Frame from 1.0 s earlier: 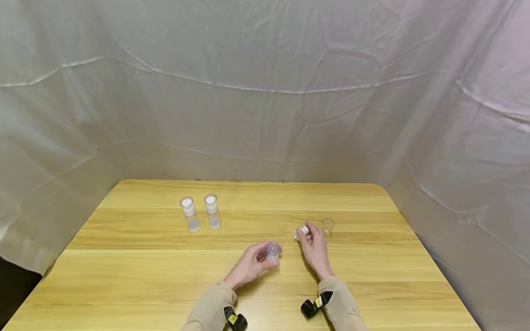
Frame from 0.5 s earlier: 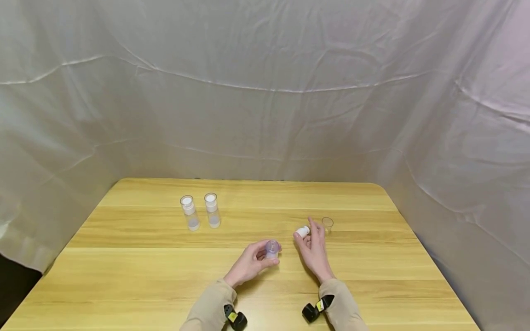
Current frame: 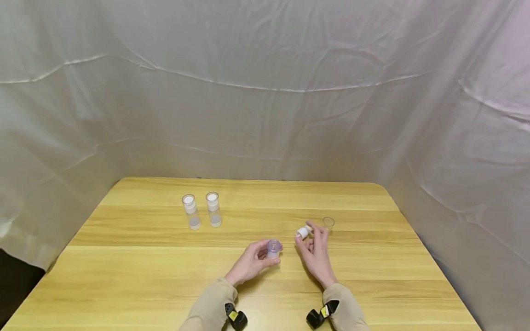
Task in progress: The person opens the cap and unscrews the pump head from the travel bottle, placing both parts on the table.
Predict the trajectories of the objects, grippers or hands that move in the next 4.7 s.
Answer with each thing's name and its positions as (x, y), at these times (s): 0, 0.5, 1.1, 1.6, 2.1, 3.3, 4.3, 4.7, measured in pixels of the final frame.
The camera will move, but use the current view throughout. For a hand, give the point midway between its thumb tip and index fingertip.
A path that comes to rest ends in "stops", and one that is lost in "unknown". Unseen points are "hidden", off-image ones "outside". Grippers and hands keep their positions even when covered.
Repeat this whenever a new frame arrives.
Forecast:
clear bottle body without pump: (273, 249) (271, 245) (271, 227) (270, 221) stops
left hand: (283, 252) (279, 246) (275, 228) (275, 222) (275, 220) (242, 203) (218, 200) (218, 205)

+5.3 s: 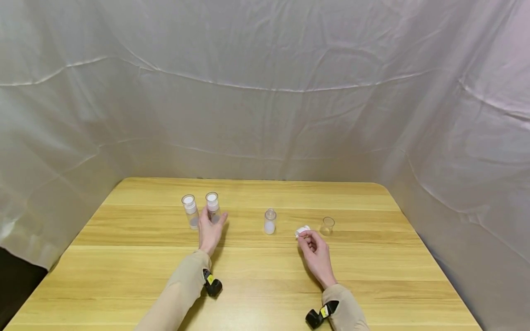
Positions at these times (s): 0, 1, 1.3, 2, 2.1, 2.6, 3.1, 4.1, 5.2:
clear travel bottle: (214, 213) (220, 216) (230, 222) (259, 243) (262, 246) (266, 251) stops
clear plastic cap: (212, 199) (219, 203) (230, 209) (260, 231) (263, 235) (267, 240) stops
white pump head: (212, 201) (219, 206) (230, 211) (260, 234) (263, 238) (267, 243) stops
left hand: (220, 208) (229, 215) (238, 221) (268, 246) (270, 249) (275, 255) stops
right hand: (301, 238) (301, 238) (300, 238) (301, 237) (301, 237) (300, 237) (301, 237) (292, 231) (266, 245)

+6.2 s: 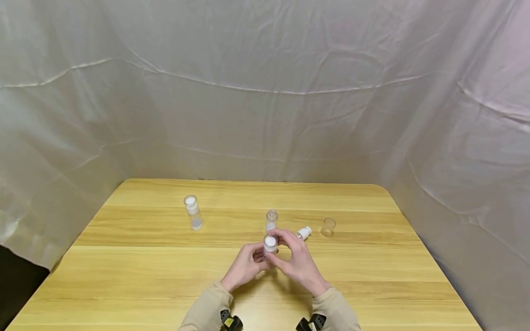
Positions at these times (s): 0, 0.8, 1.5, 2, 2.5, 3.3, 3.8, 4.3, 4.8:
clear plastic cap: (270, 243) (272, 240) (278, 234) (286, 229) (302, 221) (337, 215) (342, 222) (340, 234) (335, 245)
right hand: (268, 245) (269, 243) (274, 238) (282, 233) (298, 224) (332, 215) (339, 223) (336, 235) (334, 247)

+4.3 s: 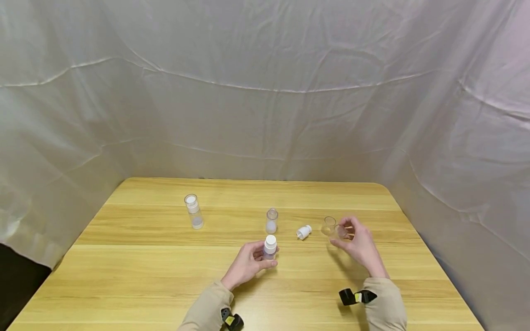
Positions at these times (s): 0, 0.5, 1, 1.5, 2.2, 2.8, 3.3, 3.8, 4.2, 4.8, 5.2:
clear plastic cap: (340, 233) (336, 244) stops
right hand: (337, 233) (334, 245) (333, 247) (334, 246) (332, 236) (280, 243) (269, 247) stops

